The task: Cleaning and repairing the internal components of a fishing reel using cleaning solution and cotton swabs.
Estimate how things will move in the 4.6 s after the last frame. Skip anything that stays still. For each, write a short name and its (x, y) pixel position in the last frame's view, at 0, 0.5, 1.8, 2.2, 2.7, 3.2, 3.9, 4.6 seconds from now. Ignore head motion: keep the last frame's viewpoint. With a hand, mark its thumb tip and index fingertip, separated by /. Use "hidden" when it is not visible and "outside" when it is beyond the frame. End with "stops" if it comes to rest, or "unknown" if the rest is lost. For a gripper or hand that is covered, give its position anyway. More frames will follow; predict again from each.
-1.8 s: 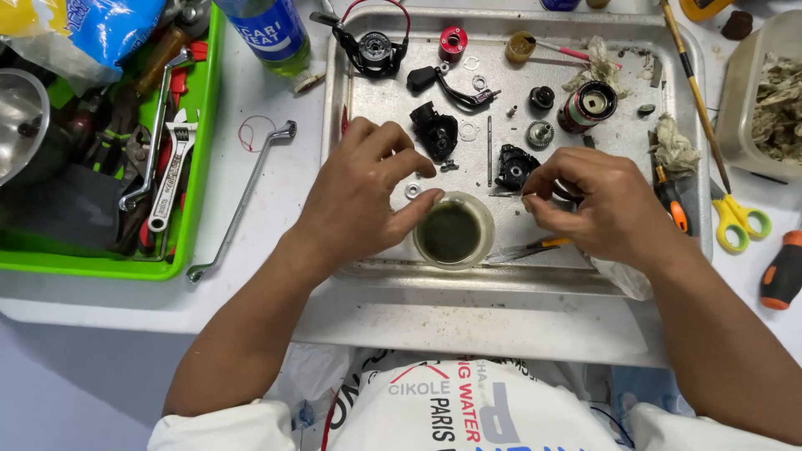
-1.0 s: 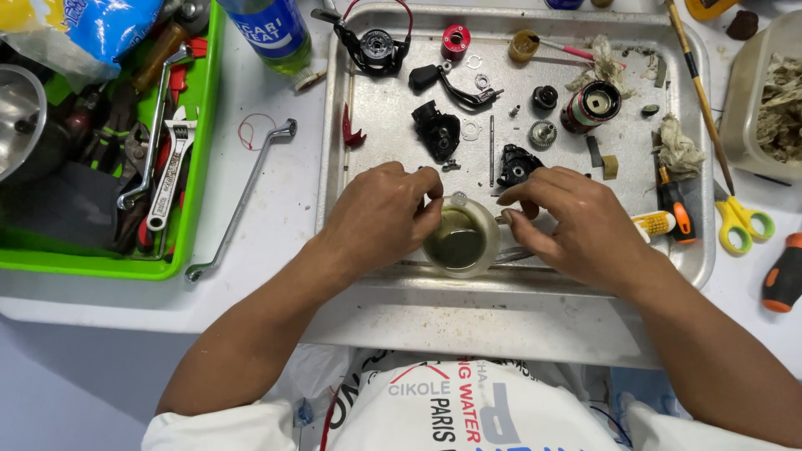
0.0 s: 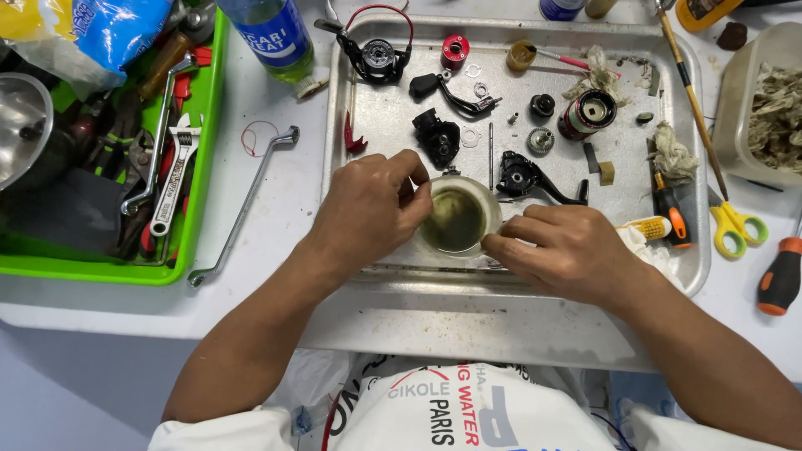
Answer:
small translucent plastic cup: (457, 215) (463, 205) (483, 186) (515, 163) (523, 160) (740, 77) outside outside
left hand: (429, 187)/(422, 191) (444, 185)/(431, 177) (449, 171)/(424, 162) (446, 172)/(419, 170) (442, 170)/(417, 170) (440, 170)/(415, 170) stops
right hand: (493, 244)/(486, 244) (495, 235)/(489, 239) (512, 216)/(509, 222) (534, 203)/(541, 202) (542, 200)/(548, 195) (736, 135)/(753, 121) outside outside

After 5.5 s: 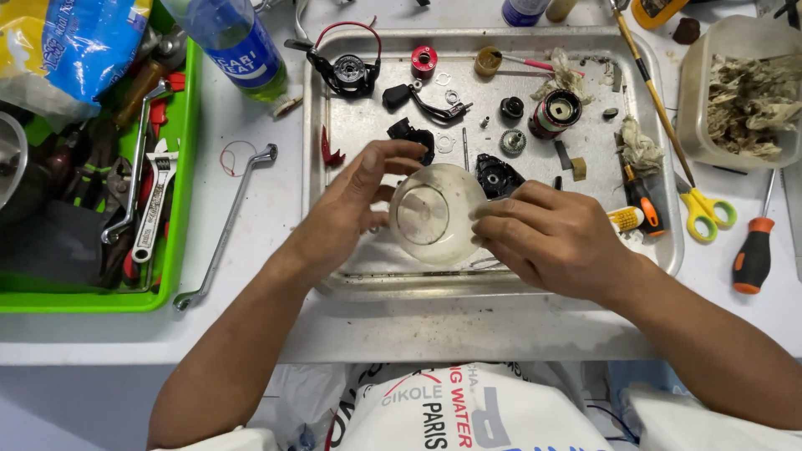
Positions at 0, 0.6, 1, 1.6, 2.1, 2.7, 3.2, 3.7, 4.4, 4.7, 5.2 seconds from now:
small translucent plastic cup: (437, 214) (365, 152) (386, 165) (424, 194) (416, 193) (405, 184) (416, 189) (401, 180) (403, 186) (399, 179) (391, 176)
crumpled stained tissue wad: (639, 147) (639, 147) (640, 150) (417, 193) (424, 185) (400, 185) (425, 182) (401, 210) (406, 213) (380, 162) (396, 190)
left hand: (372, 148)/(418, 145) (312, 129)/(367, 96) (331, 132)/(393, 118) (381, 159)/(441, 152) (384, 181)/(426, 138) (349, 158)/(415, 135) (369, 159)/(423, 141) (356, 162)/(398, 127) (361, 165)/(405, 137) (358, 172)/(392, 127) (326, 142)/(396, 127)
right hand: (482, 233)/(471, 228) (660, 140)/(682, 109) (642, 151)/(656, 136) (422, 202)/(422, 207) (449, 194)/(447, 221) (408, 211)/(404, 221) (455, 203)/(434, 168) (444, 272)/(385, 224) (442, 270)/(396, 228) (449, 270)/(384, 161) (449, 250)/(400, 194)

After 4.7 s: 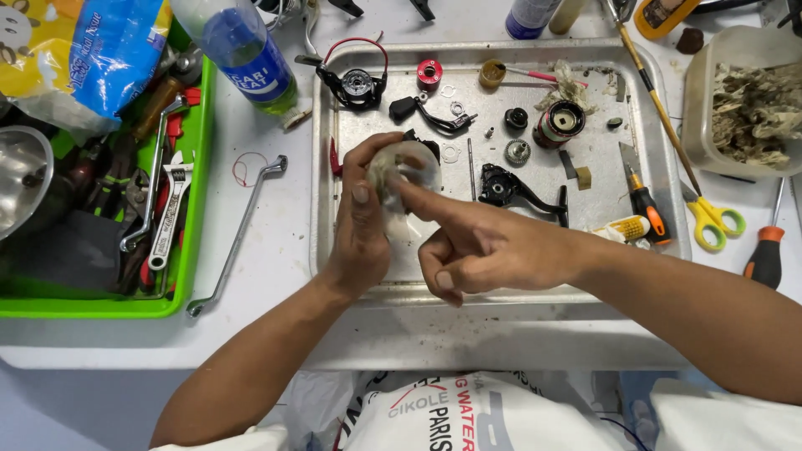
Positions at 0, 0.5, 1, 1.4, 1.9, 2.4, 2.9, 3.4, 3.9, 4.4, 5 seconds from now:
small translucent plastic cup: (403, 192) (396, 189) (408, 204) (404, 201) (401, 195) (401, 198) (397, 196) (404, 198) (407, 197) (409, 196) (414, 209)
crumpled stained tissue wad: (385, 175) (401, 201) (401, 214) (406, 181) (395, 195) (392, 189) (387, 188) (391, 186) (403, 179) (404, 210) (398, 187)
left hand: (363, 186)/(397, 141) (333, 157)/(400, 141) (346, 165)/(419, 160) (342, 162)/(417, 154) (335, 156)/(414, 152) (341, 157)/(422, 156) (332, 163)/(410, 148) (353, 167)/(421, 158) (358, 171)/(417, 152) (360, 173)/(417, 153) (369, 175)/(423, 162)
right hand: (452, 281)/(389, 175) (453, 261)/(404, 206) (448, 270)/(398, 221) (457, 245)/(430, 182) (411, 299)/(400, 230) (414, 317)/(398, 215) (408, 319)/(402, 216) (399, 318)/(412, 212) (409, 306)/(414, 194) (408, 335)/(419, 231) (410, 298)/(423, 204)

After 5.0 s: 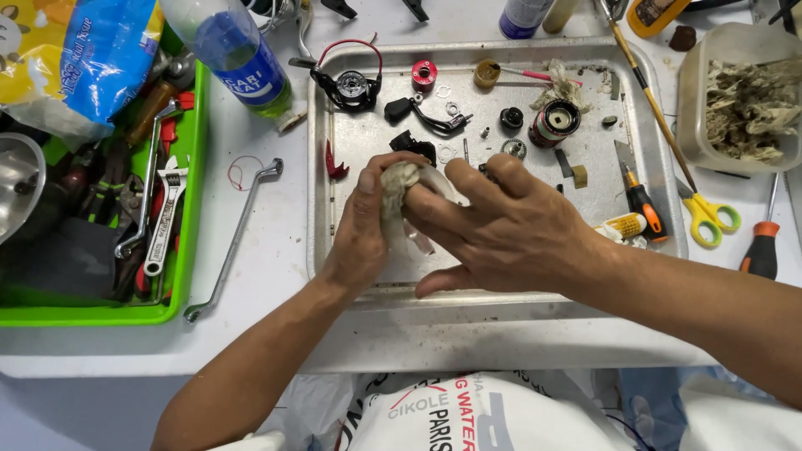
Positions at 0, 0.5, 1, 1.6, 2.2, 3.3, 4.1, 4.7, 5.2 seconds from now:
small translucent plastic cup: (415, 209) (410, 200) (411, 199) (405, 202) (405, 198) (394, 201) (396, 196) (400, 206) (408, 210)
crumpled stained tissue wad: (399, 188) (409, 213) (410, 214) (401, 248) (410, 198) (394, 179) (388, 167) (393, 165) (418, 173)
left hand: (369, 176)/(423, 162) (359, 174)/(414, 151) (361, 175)/(415, 153) (365, 194)/(401, 154) (357, 178)/(396, 149) (332, 175)/(402, 146) (335, 166)/(402, 149) (347, 162)/(423, 164) (371, 162)/(425, 161)
right hand: (412, 299)/(423, 205) (429, 339)/(404, 234) (423, 326)/(408, 231) (444, 296)/(399, 243) (427, 308)/(414, 215) (406, 313)/(399, 190) (404, 304)/(399, 188) (419, 287)/(406, 176) (441, 295)/(451, 196)

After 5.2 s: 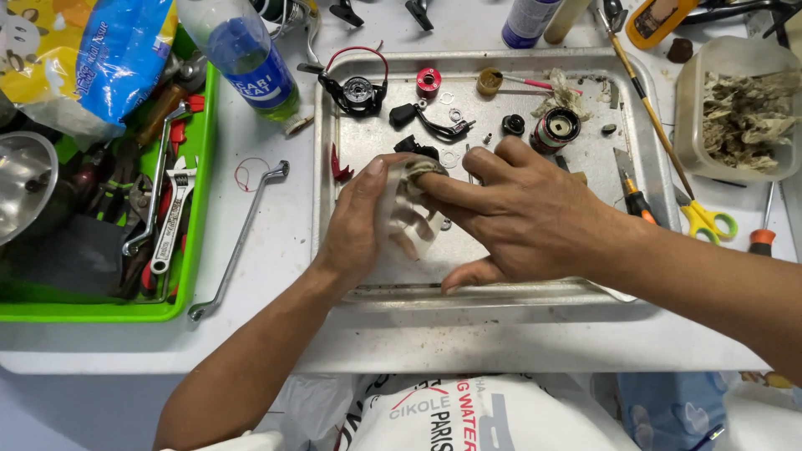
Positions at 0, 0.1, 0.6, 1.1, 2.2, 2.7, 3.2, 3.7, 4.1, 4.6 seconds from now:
small translucent plastic cup: (412, 210) (417, 214) (412, 205) (406, 199) (385, 185) (388, 187) (397, 191) (396, 188) (396, 180) (430, 213)
crumpled stained tissue wad: (422, 175) (426, 182) (416, 220) (407, 181) (376, 200) (383, 196) (390, 160) (392, 217) (421, 226) (625, 101)
left hand: (377, 164)/(429, 164) (389, 166)/(433, 166) (384, 178)/(419, 158) (371, 168)/(411, 153) (325, 166)/(383, 134) (329, 169)/(388, 141) (351, 176)/(390, 144) (358, 181)/(389, 141) (352, 168)/(389, 136) (434, 224)/(441, 163)
right hand: (444, 294)/(454, 199) (455, 292)/(435, 194) (445, 319)/(408, 234) (433, 294)/(410, 187) (442, 285)/(388, 194) (393, 334)/(378, 228) (385, 314)/(396, 194) (452, 250)/(397, 248) (431, 249)/(430, 233) (623, 110)/(633, 98)

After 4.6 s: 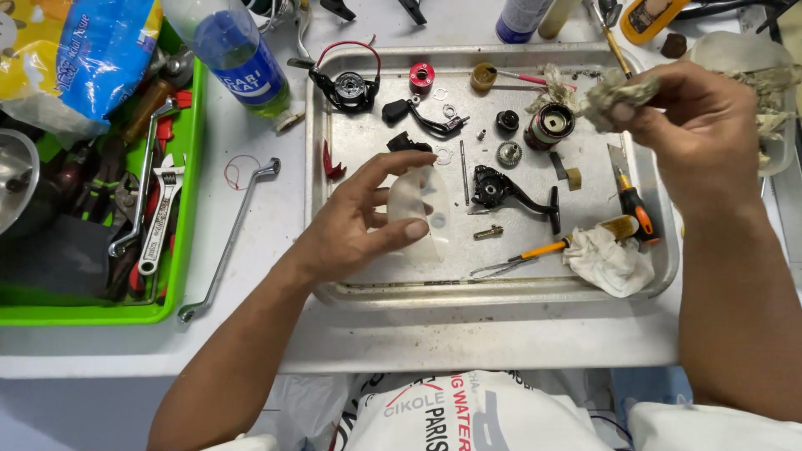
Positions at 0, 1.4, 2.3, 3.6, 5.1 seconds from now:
small translucent plastic cup: (419, 214) (429, 254) stops
crumpled stained tissue wad: (617, 99) (689, 97) hidden hidden hidden
Pocari Sweat bottle with green liquid: (229, 46) (229, 46) (229, 46) (293, 72) (654, 127)
left hand: (423, 226)/(431, 162) (419, 248)/(417, 197) (391, 187)/(393, 179) outside/(195, 28) (688, 41)/(766, 34)
right hand: (615, 108)/(624, 96) (697, 85)/(717, 75) unknown

